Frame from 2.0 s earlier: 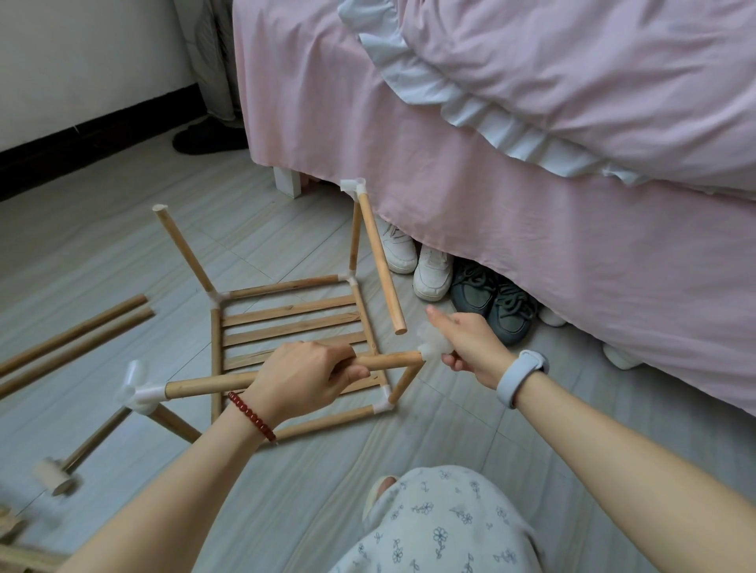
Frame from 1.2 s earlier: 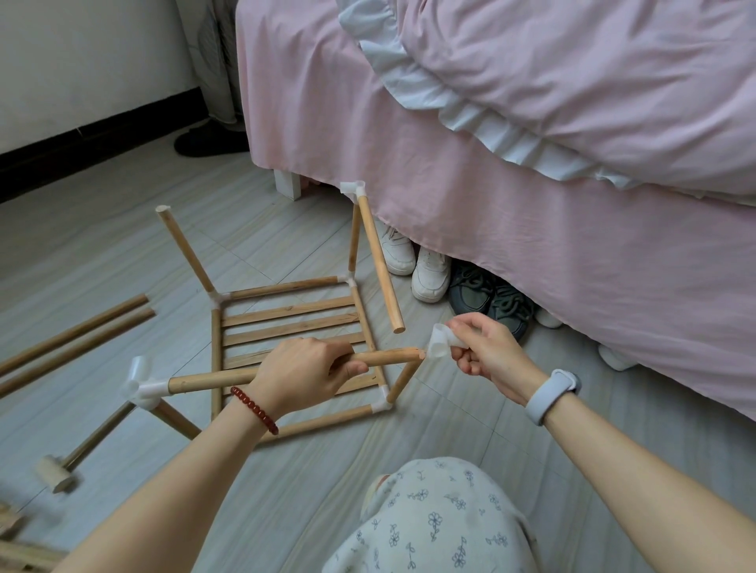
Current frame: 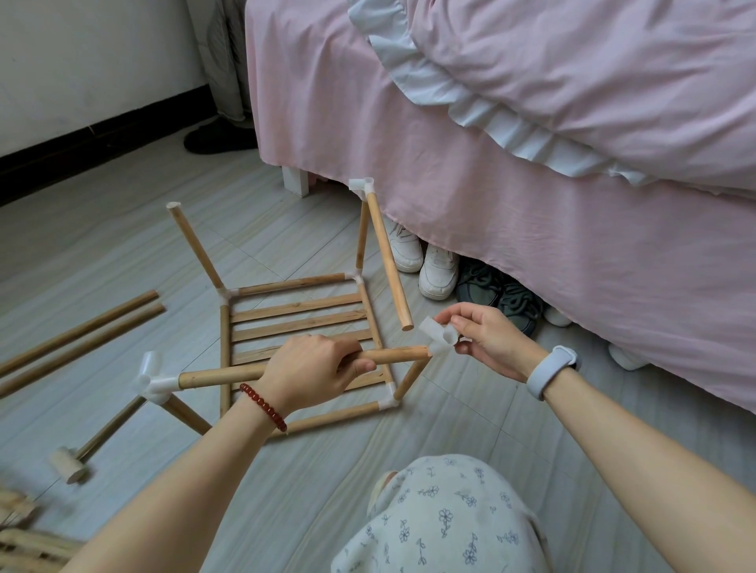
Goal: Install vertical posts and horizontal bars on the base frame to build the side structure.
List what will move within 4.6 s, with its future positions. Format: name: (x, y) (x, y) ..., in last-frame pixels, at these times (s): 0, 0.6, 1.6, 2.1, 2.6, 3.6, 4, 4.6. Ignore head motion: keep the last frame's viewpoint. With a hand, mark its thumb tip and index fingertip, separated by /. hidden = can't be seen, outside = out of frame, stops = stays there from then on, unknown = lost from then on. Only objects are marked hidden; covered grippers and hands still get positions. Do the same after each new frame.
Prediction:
white plastic corner connector: (441, 337) (424, 346) (422, 343) (425, 342) (402, 339) (403, 363) (401, 364) (383, 376)
left hand: (372, 362)/(356, 357) (362, 363)/(342, 358) (360, 352)/(334, 356) (366, 353)/(336, 357) (355, 346)/(328, 359) (402, 363)/(389, 360) (377, 308)/(376, 327) (415, 304)/(412, 326)
right hand: (449, 320)/(435, 322) (433, 321)/(416, 332) (426, 319)/(410, 315) (426, 303)/(414, 296) (409, 303)/(394, 302) (401, 382)/(396, 370) (405, 352)/(410, 379) (388, 362)/(384, 376)

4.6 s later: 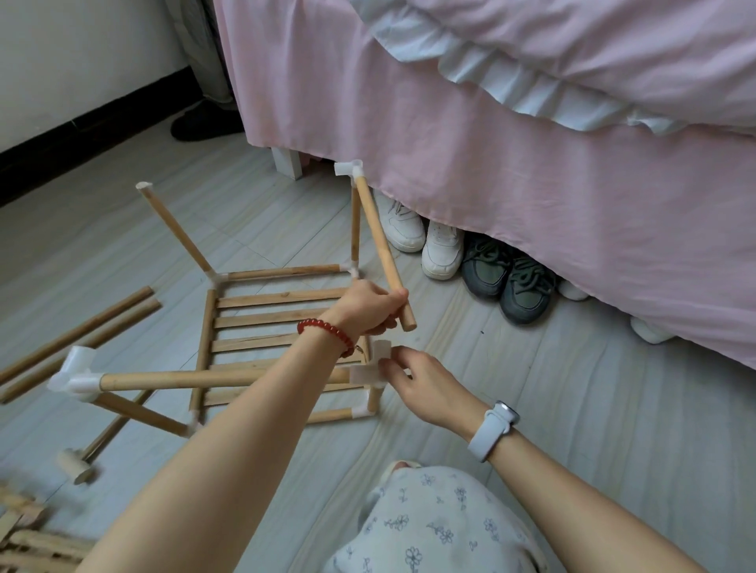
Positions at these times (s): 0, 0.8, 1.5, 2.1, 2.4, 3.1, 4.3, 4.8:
wooden rack frame with slatted base: (287, 333) (286, 337) (287, 338) (291, 337) (288, 340) (260, 335) (248, 345) (248, 345)
white plastic corner connector: (373, 369) (376, 367) (375, 371) (375, 372) (370, 374) (167, 442) (114, 422) (119, 421)
left hand: (406, 288)/(403, 312) (387, 299)/(384, 322) (386, 305)/(379, 329) (358, 311)/(362, 326) (390, 391)/(349, 381) (219, 430)/(157, 371) (126, 366)/(136, 385) (127, 362)/(138, 385)
right hand: (377, 353)/(374, 369) (381, 349)/(381, 367) (381, 345)/(380, 368) (373, 319)/(361, 337) (367, 283)/(356, 299) (263, 345)/(257, 350) (192, 395)/(217, 375) (199, 331)/(215, 340)

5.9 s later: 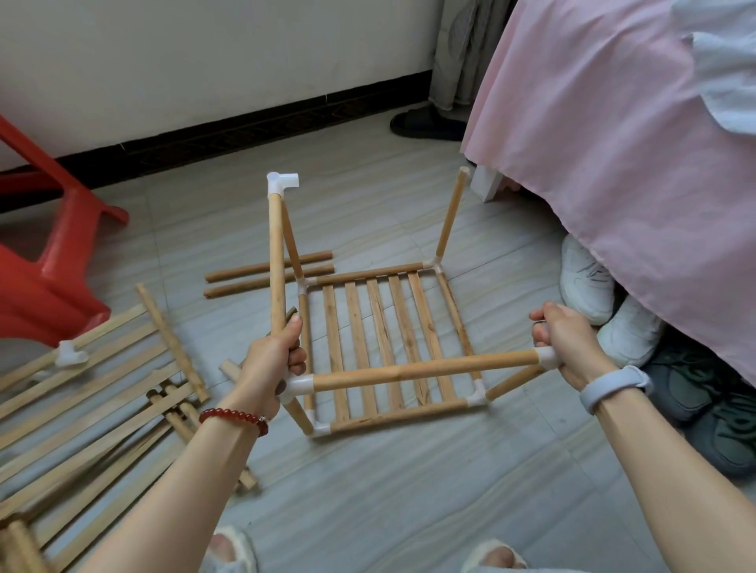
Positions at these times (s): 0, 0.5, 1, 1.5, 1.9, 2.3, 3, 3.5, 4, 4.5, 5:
wooden rack frame with slatted base: (380, 340) (386, 341) (391, 332) (391, 332) (391, 332) (391, 332) (391, 332) (410, 363) (429, 369) (412, 380) (411, 384)
white plastic corner connector: (293, 386) (635, 258) stops
white plastic corner connector: (70, 354) (70, 354) (70, 354) (70, 354) (50, 344) (126, 366) (221, 270) (522, 363) (549, 351) (541, 365) (529, 363)
left hand: (301, 317)/(303, 332) (304, 310)/(283, 290) (55, 389)/(77, 390) (52, 383)/(45, 351) (61, 347)/(62, 344) (128, 364)/(117, 354) (204, 311)/(209, 287) (378, 416)/(383, 408) (468, 434)/(404, 398) (436, 419)/(428, 384) (470, 475)/(443, 478)
right hand: (546, 310)/(533, 319) (441, 333)/(436, 332) (131, 379)/(123, 368) (156, 366)/(158, 366) (164, 351)/(162, 351) (127, 347)/(130, 347) (212, 257)/(205, 256) (509, 337)/(511, 351) (550, 336)/(537, 339) (538, 355)/(528, 364) (525, 362)/(528, 351)

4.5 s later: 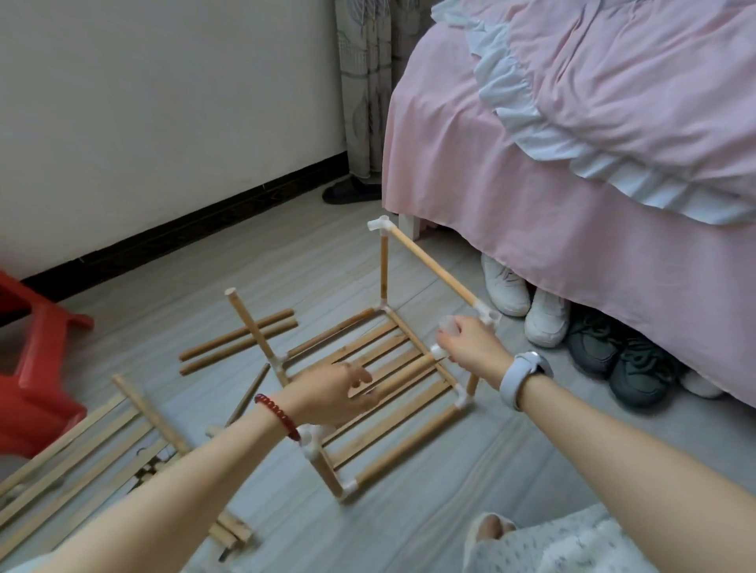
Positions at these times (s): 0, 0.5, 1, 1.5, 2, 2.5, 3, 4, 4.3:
wooden rack frame with slatted base: (372, 390) (367, 385) (413, 390) (410, 399) (413, 408) (413, 406) (418, 404) (422, 397) (426, 404)
white plastic corner connector: (445, 336) (442, 339) (454, 320) (358, 378) (342, 427) (337, 432) stops
left hand: (383, 394)/(376, 376) (415, 425)/(400, 439) (382, 371)/(383, 359) (305, 415)/(315, 403) (313, 442)/(326, 433) (321, 448)/(335, 435) (332, 443)/(329, 434) (323, 422)/(337, 431) (329, 432)/(338, 437)
right hand: (440, 329)/(437, 337) (436, 338)/(440, 332) (444, 317)/(445, 316) (359, 390)/(346, 365) (341, 420)/(325, 410) (330, 427)/(320, 415) (319, 420)/(323, 400) (329, 439)/(335, 436) (331, 452)/(338, 446)

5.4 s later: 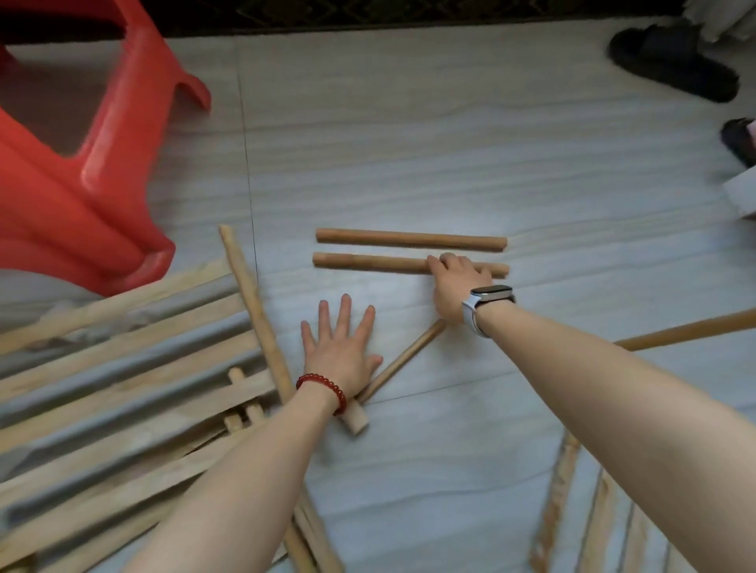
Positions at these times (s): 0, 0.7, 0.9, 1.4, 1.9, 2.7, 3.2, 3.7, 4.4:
wooden rack frame with slatted base: (650, 508) (650, 508) (650, 508) (649, 507) (636, 500) (606, 507) (603, 501) (596, 493) (592, 491)
round wooden rod: (410, 265) (458, 323) (676, 394) hidden hidden outside outside outside outside
left hand: (377, 349)/(368, 301) (411, 358)/(404, 335) (502, 419)/(481, 402) outside outside outside outside outside outside
right hand: (448, 286)/(433, 256) (489, 341)/(479, 334) (646, 406)/(652, 429) unknown

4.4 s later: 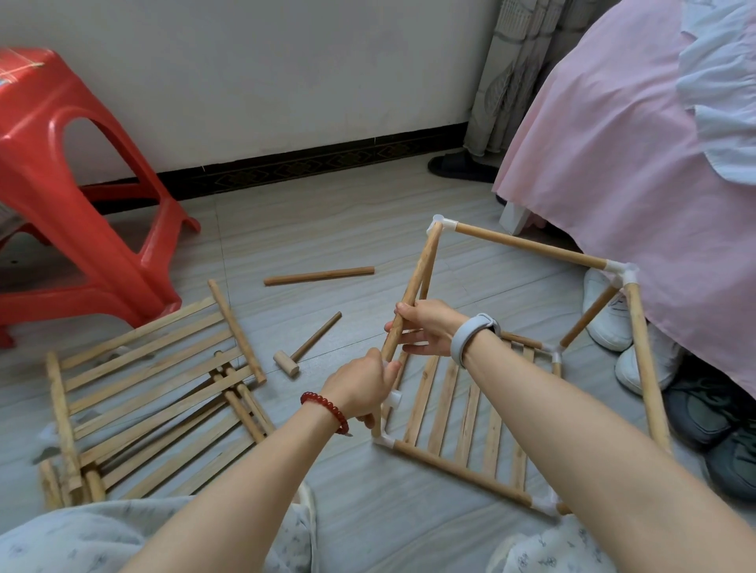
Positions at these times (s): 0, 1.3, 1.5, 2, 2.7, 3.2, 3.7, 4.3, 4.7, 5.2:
wooden rack frame with slatted base: (470, 410) (434, 408) (442, 411) (443, 402) (442, 396) (442, 390) (446, 396) (439, 388) (431, 362) (411, 347)
white plastic corner connector: (387, 391) (327, 277) (327, 277) (327, 277) (327, 277) (327, 277) (327, 277) (328, 268) (321, 274) (313, 341)
round wooden rod: (411, 293) (411, 270) (414, 273) (396, 269) (399, 274) (398, 273) (418, 263) (405, 252) (391, 243) (375, 268)
left hand: (398, 358)/(385, 375) (436, 253)/(439, 241) (496, 245)/(482, 244) (480, 232)/(479, 234) (485, 242)/(473, 254) (477, 245)/(460, 251) (427, 246)/(418, 231) (325, 261)/(331, 264) (336, 271)/(327, 283) (286, 286)/(283, 280)
right hand: (397, 306)/(393, 316) (523, 270)/(529, 276) (513, 236)/(508, 246) (504, 231)/(495, 238) (511, 234)/(499, 239) (508, 233)/(498, 250) (517, 238)/(519, 245) (487, 242)/(493, 233) (450, 237)/(446, 217) (356, 236)/(354, 228)

